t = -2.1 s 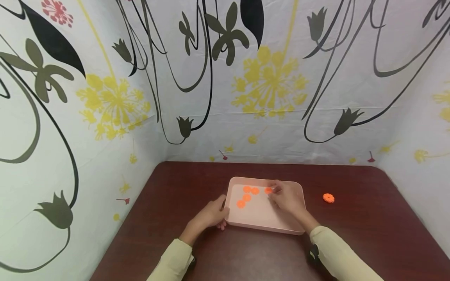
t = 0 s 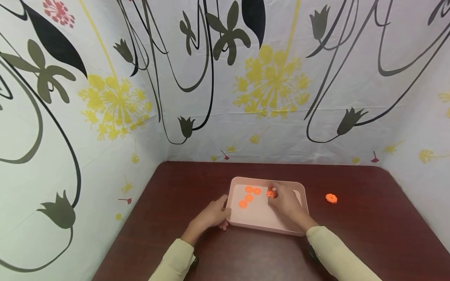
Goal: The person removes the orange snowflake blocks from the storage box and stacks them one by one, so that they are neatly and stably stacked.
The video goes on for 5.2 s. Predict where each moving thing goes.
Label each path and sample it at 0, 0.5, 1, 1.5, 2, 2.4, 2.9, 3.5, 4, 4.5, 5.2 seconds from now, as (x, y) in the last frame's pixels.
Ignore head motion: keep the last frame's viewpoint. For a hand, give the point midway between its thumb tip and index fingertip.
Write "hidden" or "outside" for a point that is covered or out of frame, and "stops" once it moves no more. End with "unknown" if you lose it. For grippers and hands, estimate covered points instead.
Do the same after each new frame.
orange snowflake block: (271, 194) (272, 195) (276, 192) (298, 182) (327, 188) (334, 194) (332, 197) stops
right hand: (274, 195) (274, 198) (278, 193) (300, 183) (331, 186) (337, 193) (335, 197) (335, 197) (334, 190) (316, 175) (274, 181)

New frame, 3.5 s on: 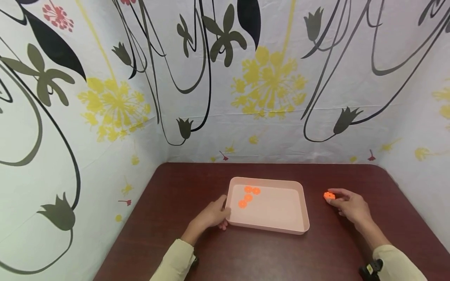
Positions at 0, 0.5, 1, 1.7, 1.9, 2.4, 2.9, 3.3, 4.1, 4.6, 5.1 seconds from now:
right hand: (333, 196) (331, 188) (314, 174) (272, 181) (266, 186) (260, 188) stops

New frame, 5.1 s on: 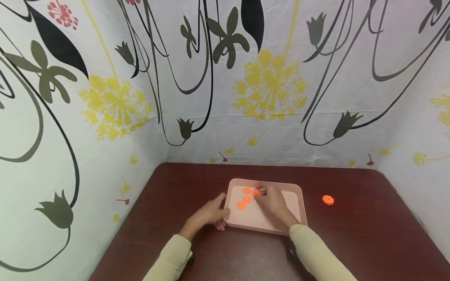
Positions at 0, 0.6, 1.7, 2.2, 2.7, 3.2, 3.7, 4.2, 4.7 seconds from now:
orange snowflake block: (256, 191) (263, 188) (328, 190) (330, 197) stops
right hand: (260, 191) (269, 189) (332, 189) (335, 197) (335, 198) (335, 197) (314, 186) (276, 192) (250, 206)

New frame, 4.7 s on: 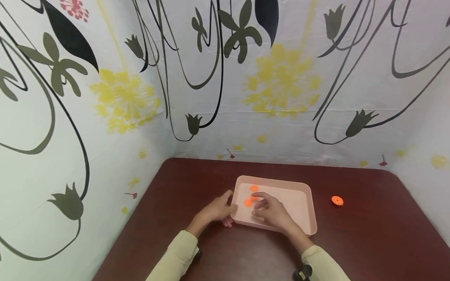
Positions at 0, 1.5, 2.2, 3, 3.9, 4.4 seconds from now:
orange snowflake block: (248, 203) (248, 204) (247, 204) (250, 201) (319, 193) (338, 199)
right hand: (257, 204) (253, 205) (253, 206) (256, 203) (325, 193) (344, 197)

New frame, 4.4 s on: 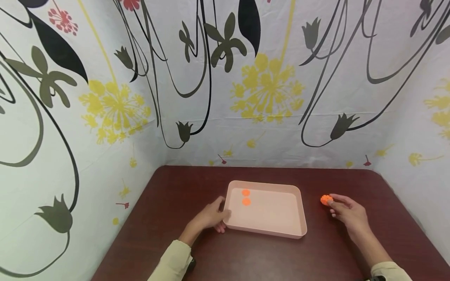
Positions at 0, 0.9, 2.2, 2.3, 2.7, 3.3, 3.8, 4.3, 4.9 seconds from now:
right hand: (331, 198) (333, 201) (287, 189) (279, 188) (257, 195) (252, 203) stops

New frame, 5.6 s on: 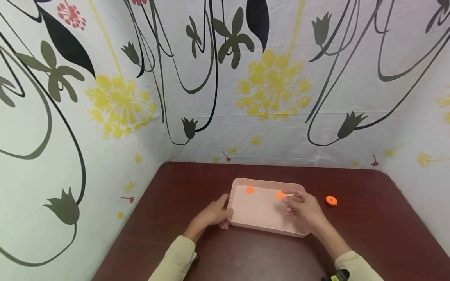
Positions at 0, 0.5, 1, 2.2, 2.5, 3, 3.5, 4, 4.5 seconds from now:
orange snowflake block: (281, 195) (321, 192) (333, 198) stops
right hand: (287, 195) (327, 192) (338, 196) (333, 189) (308, 181) (261, 193) (254, 192) stops

